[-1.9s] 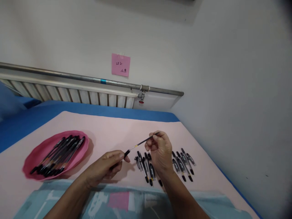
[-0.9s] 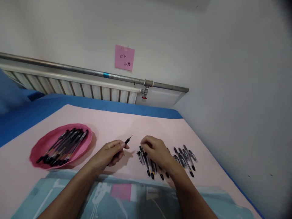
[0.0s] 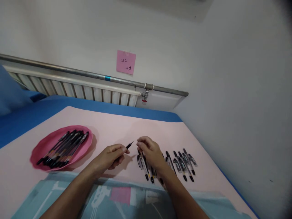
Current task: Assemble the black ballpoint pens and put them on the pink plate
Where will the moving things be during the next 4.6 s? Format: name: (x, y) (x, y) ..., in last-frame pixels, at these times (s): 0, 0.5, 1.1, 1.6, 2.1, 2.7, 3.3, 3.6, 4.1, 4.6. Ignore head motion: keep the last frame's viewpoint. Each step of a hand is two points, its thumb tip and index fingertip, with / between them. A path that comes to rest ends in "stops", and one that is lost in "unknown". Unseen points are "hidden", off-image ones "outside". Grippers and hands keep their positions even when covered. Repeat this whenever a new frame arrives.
clear pen barrel with black ends: (121, 155) (122, 157) (122, 157) (122, 156) (123, 156) (125, 158) stops

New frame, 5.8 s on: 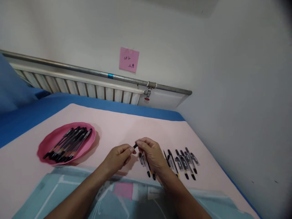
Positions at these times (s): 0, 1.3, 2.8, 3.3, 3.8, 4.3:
clear pen barrel with black ends: (127, 155) (122, 150) (124, 153) (123, 152) (72, 142) hidden
clear and black pen cap: (142, 159) (134, 154) (137, 144) (136, 142) (82, 131) hidden
clear pen barrel with black ends: (146, 164) (146, 164) (146, 164) (146, 164) (146, 164) (141, 157)
left hand: (133, 147)/(135, 155) (129, 145)/(128, 152) (131, 151)/(130, 154) (133, 149)/(131, 149) (84, 132)/(81, 135) (127, 147)/(128, 149)
right hand: (138, 142)/(136, 144) (138, 156)/(135, 152) (134, 143)/(136, 148) (134, 141)/(135, 146) (147, 146)/(145, 147) (142, 156)/(139, 154)

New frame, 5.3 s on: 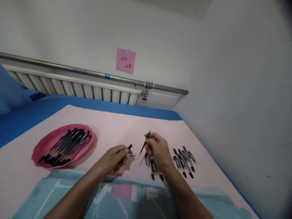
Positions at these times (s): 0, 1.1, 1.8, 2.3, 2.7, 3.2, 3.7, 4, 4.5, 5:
clear pen barrel with black ends: (122, 157) (124, 161) (121, 171) (119, 162) (117, 160) (118, 161) (121, 164) (121, 163) (121, 163) (120, 160)
small silver pen tip: (134, 156) (134, 156) (134, 156) (136, 150) (137, 146) (138, 142) (136, 143) (135, 143) (134, 145) (131, 143)
left hand: (129, 148)/(132, 153) (132, 155)/(134, 160) (132, 159)/(137, 168) (127, 150)/(132, 157) (126, 147)/(130, 154) (127, 149)/(131, 155) (131, 151)/(134, 157) (130, 150)/(134, 157) (129, 150)/(133, 157) (128, 148)/(131, 155)
right hand: (146, 139)/(145, 137) (153, 135)/(153, 136) (152, 139)/(152, 137) (137, 145)/(135, 143) (140, 152)/(137, 154) (139, 142)/(136, 140) (138, 141)/(137, 140) (138, 141)/(137, 140) (134, 145)/(135, 141) (131, 145)/(129, 147)

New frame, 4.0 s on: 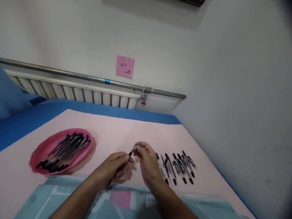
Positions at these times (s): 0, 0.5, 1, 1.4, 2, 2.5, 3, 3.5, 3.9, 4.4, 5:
clear pen barrel with black ends: (120, 168) (120, 168) (119, 166) (119, 168) (120, 168) (119, 167) (119, 168) (119, 171) (118, 169) (118, 168) (120, 162)
left hand: (130, 155)/(133, 162) (129, 155)/(132, 162) (127, 152)/(130, 160) (129, 153)/(132, 162) (128, 153)/(131, 160) (128, 153)/(131, 161) (129, 159)/(131, 159) (130, 165)/(132, 163) (129, 161)/(135, 152) (129, 161)/(134, 155) (130, 158)/(132, 157)
right hand: (137, 146)/(136, 145) (134, 150)/(134, 146) (131, 150)/(128, 151) (131, 149)/(129, 149) (131, 150)/(128, 148) (131, 150)/(128, 149) (132, 150)/(129, 149) (130, 151)/(127, 151) (131, 151)/(127, 150) (132, 150)/(126, 148) (141, 142)/(136, 144)

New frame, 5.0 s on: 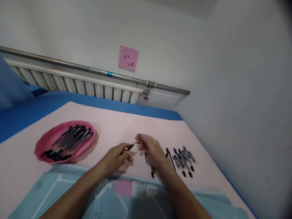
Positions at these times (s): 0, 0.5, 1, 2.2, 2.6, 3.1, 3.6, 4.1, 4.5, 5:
clear pen barrel with black ends: (123, 155) (121, 152) (120, 150) (125, 153) (125, 154) (127, 152) (126, 153) (118, 144) (69, 138) hidden
small silver pen tip: (135, 143) (131, 141) (129, 140) hidden hidden hidden hidden hidden hidden hidden
clear and black pen cap: (147, 159) (144, 150) (141, 142) (138, 143) (139, 143) (141, 141) (138, 143) (130, 135) hidden hidden
left hand: (132, 151)/(134, 150) (129, 146)/(130, 152) (129, 146)/(126, 151) (132, 151)/(130, 157) (132, 153)/(129, 154) (131, 153)/(131, 157) (131, 151)/(128, 158) (120, 141)/(120, 146) (76, 133)/(72, 137) (134, 147)/(136, 146)
right hand: (143, 136)/(139, 138) (150, 154)/(147, 154) (141, 145)/(140, 144) (137, 141)/(138, 144) (137, 141)/(138, 144) (141, 139)/(141, 141) (137, 141)/(136, 144) (138, 139)/(136, 140) (158, 136)/(157, 137) (148, 154)/(145, 151)

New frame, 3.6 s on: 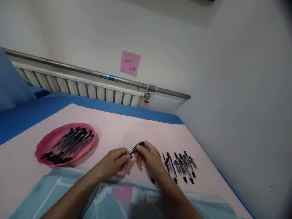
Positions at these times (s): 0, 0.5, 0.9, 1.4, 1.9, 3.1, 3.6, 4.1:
clear pen barrel with black ends: (127, 157) (118, 147) (70, 141) hidden hidden hidden hidden hidden
clear and black pen cap: (139, 147) (131, 138) hidden hidden hidden hidden hidden hidden
clear pen barrel with black ends: (153, 169) (153, 169) (153, 169) (150, 166) (130, 155) (134, 161) (129, 165) (134, 164)
black ink refill: hidden hidden hidden hidden (152, 165) (157, 144) (155, 143) (158, 143)
left hand: (132, 155)/(129, 163) (121, 145)/(121, 150) (77, 136)/(73, 140) (135, 151)/(136, 150) (138, 144)/(139, 148) (140, 155)/(143, 157) (136, 151)/(141, 155) (138, 158)/(142, 161)
right hand: (138, 145)/(137, 148) (139, 143)/(137, 143) (159, 141)/(158, 141) (149, 158)/(145, 155) (150, 151)/(147, 152) (163, 138)/(164, 139) (161, 137)/(161, 139) (164, 139)/(165, 140)

